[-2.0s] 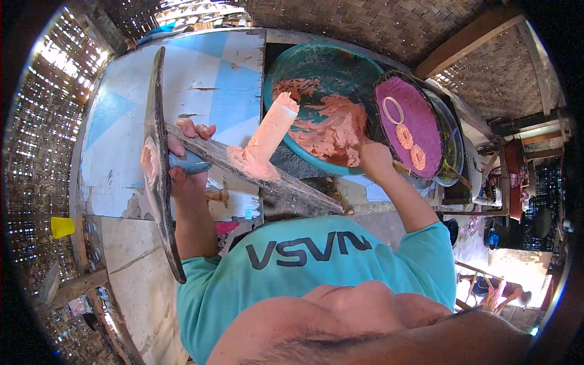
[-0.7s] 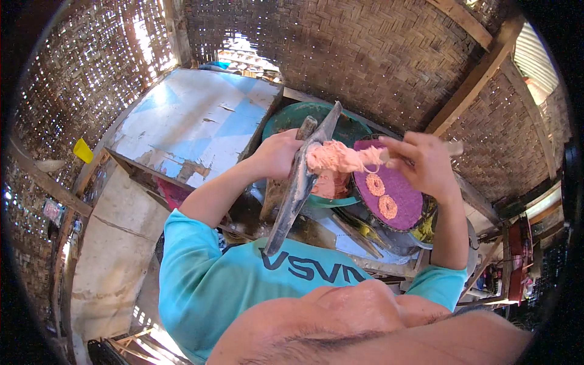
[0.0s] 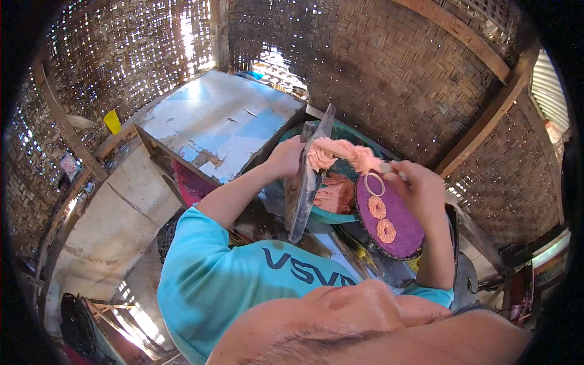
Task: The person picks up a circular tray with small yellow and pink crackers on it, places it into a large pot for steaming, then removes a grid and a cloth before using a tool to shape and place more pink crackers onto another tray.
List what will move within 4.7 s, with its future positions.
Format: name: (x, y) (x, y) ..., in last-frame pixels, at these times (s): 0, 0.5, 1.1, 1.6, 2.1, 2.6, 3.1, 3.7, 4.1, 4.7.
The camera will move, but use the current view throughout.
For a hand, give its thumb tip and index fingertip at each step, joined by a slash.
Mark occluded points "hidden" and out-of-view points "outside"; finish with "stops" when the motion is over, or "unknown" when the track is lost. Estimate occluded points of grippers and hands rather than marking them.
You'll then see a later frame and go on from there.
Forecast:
dough press barrel with dark wooden crossbar: (308, 164) (318, 168) (308, 159) (316, 165) (332, 149) (329, 147) (328, 145) (297, 131) (210, 118) (250, 120)
press plunger with wooden crossbar: (294, 178) (296, 183) (289, 180) (294, 182) (329, 175) (328, 182) (329, 183) (304, 176) (261, 160) (301, 181)
flat wooden spatula: (379, 165) (373, 175) (382, 158) (368, 171) (351, 152) (361, 157) (363, 152) (347, 163) (335, 191) hidden
left hand: (302, 156)/(304, 146) (318, 168)/(315, 157) (310, 159)/(308, 143) (312, 162)/(311, 153) (323, 126)/(335, 126) (320, 124)/(333, 124) (320, 134)/(327, 133) (303, 123)/(308, 122) (217, 123)/(226, 117) (255, 140)/(278, 109)
right hand: (391, 175)/(399, 168) (354, 176)/(361, 171) (396, 171)/(399, 158) (360, 177)/(354, 164) (357, 166)/(357, 162) (367, 167)/(373, 161) (368, 161)/(374, 158) (355, 170)/(359, 166) (340, 186)/(343, 187) (356, 175)/(297, 167)

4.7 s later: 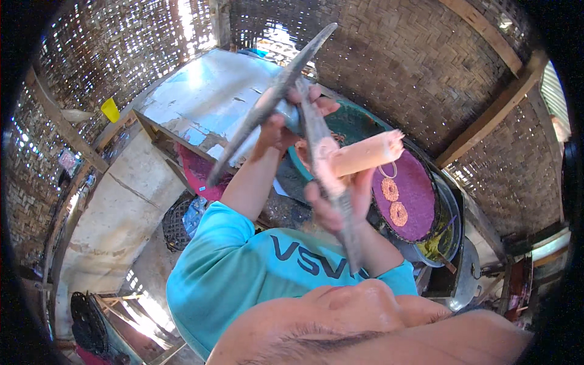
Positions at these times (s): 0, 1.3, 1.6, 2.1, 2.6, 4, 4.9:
dough press barrel with dark wooden crossbar: (272, 100) (365, 183) (386, 170) (429, 179) (404, 166) (394, 148) (326, 102)
press plunger with wooden crossbar: (327, 166) (401, 187) (413, 180) (461, 172) (425, 161) (408, 147) (308, 90)
left hand: (278, 122)/(301, 89) (366, 207)/(381, 178) (382, 194)/(400, 165) (445, 119)/(463, 94) (394, 97)/(405, 105) (379, 84)/(393, 94) (337, 99)/(333, 89)
right hand: (381, 161)/(321, 151) (372, 218)/(405, 185) (408, 232)/(389, 206) (464, 206)/(425, 197) (440, 187)/(417, 191) (416, 179)/(410, 177) (385, 168)/(390, 154)

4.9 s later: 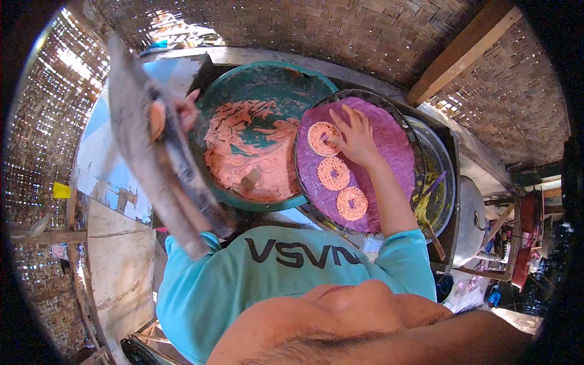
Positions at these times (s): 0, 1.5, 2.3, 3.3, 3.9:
dough press barrel with dark wooden crossbar: (171, 128) hidden (118, 206) (138, 229) (355, 218)
press plunger with wooden crossbar: (137, 137) hidden (88, 219) (105, 243) (388, 222)
thin pale ring mold: (325, 139) (328, 138) (379, 194) (341, 209) (341, 209)
round tray lined with purple cloth: (359, 162) (359, 162) (359, 162) (356, 180) (346, 187)
right hand: (330, 138)/(334, 116) (346, 134)/(351, 133) (394, 197)/(397, 195) (323, 234)/(335, 232) (375, 287)/(352, 248)

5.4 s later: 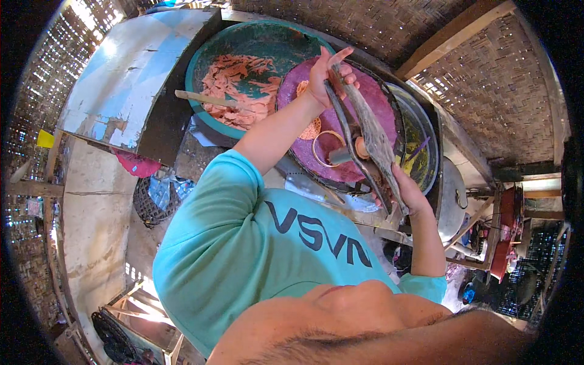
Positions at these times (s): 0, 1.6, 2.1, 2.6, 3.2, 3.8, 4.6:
dough press barrel with dark wooden crossbar: (352, 151) (306, 87) (207, 123) (181, 130) (181, 131) (339, 60) (120, 81)
press plunger with wooden crossbar: (376, 141) (328, 93) (178, 108) (150, 120) (148, 122) (371, 59) (400, 106)
thin pale ring mold: (329, 149) (329, 149) (326, 149) (336, 126) (334, 119) stops
left hand: (318, 47)/(351, 49) (331, 101)/(336, 82) (220, 97)/(211, 82) (186, 105)/(176, 96) (180, 113)/(188, 101) (318, 86)/(309, 66) (129, 95)/(129, 73)
right hand: (395, 163)/(374, 178) (361, 131)/(352, 132) (344, 143)/(348, 146) (356, 126)/(360, 129) (352, 118)/(357, 121) (363, 43)/(377, 7) (495, 85)/(520, 61)

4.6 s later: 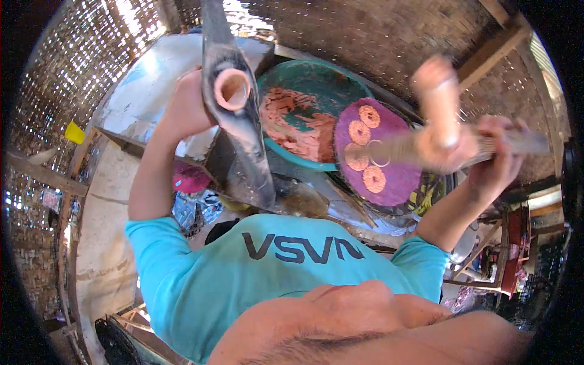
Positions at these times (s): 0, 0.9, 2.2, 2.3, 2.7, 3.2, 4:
dough press barrel with dark wooden crossbar: (232, 93) (150, 69) (143, 74) (142, 73) (141, 69) (142, 72) (229, 91)
press plunger with wooden crossbar: (444, 146) (197, 61) (185, 74) (183, 74) (183, 84) (181, 98) (253, 119)
flat wooden spatula: hidden (328, 159) (313, 165) (317, 164) (296, 155) (303, 158) (362, 143)
left hand: (242, 108)/(241, 88) (150, 69)/(159, 55) (141, 74)/(150, 63) (141, 73)/(150, 63) (142, 75)/(149, 66) (143, 81)/(152, 72) (239, 83)/(243, 75)
right hand: (491, 133)/(506, 114) (312, 154)/(315, 154) (307, 160)/(317, 167) (314, 159)/(323, 164) (300, 157)/(305, 157) (301, 157)/(308, 161) (373, 159)/(364, 153)

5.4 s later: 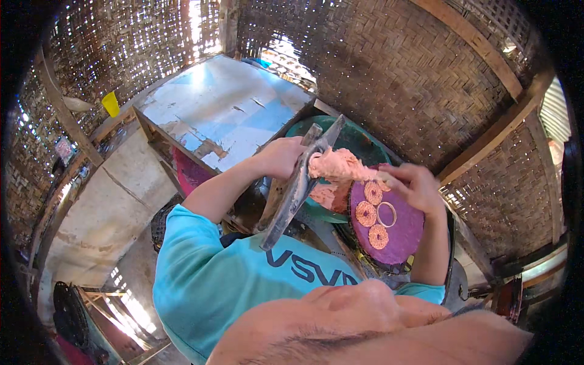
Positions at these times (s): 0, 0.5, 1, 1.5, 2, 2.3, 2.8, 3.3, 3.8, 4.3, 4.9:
dough press barrel with dark wooden crossbar: (304, 172) (299, 155) (312, 165) (293, 147) (302, 152) (318, 165) (306, 160) (314, 141) (304, 136) (296, 112) (103, 147)
press plunger with wooden crossbar: (283, 182) (286, 175) (285, 185) (279, 174) (282, 180) (289, 181) (284, 181) (309, 171) (310, 191) (309, 187) (167, 135)
flat wooden spatula: (381, 176) (372, 169) (377, 173) (389, 155) (384, 165) (374, 172) (370, 175) (351, 171) (350, 170) (350, 173) hidden
left hand: (307, 172)/(310, 156) (304, 155)/(303, 144) (307, 162)/(307, 151) (301, 151)/(300, 139) (304, 152)/(303, 139) (311, 164)/(308, 153) (304, 157)/(302, 149) (311, 138)/(313, 127) (303, 127)/(309, 123) (280, 99)/(288, 101) (106, 147)/(120, 137)
right hand: (387, 183)/(384, 170) (382, 182)/(373, 163) (375, 179)/(367, 164) (395, 171)/(402, 156) (391, 175)/(396, 164) (370, 176)/(379, 171) (375, 180)/(368, 169) (355, 179)/(357, 174) (357, 178)/(364, 171) (354, 176)/(357, 167) (312, 177)/(313, 171)

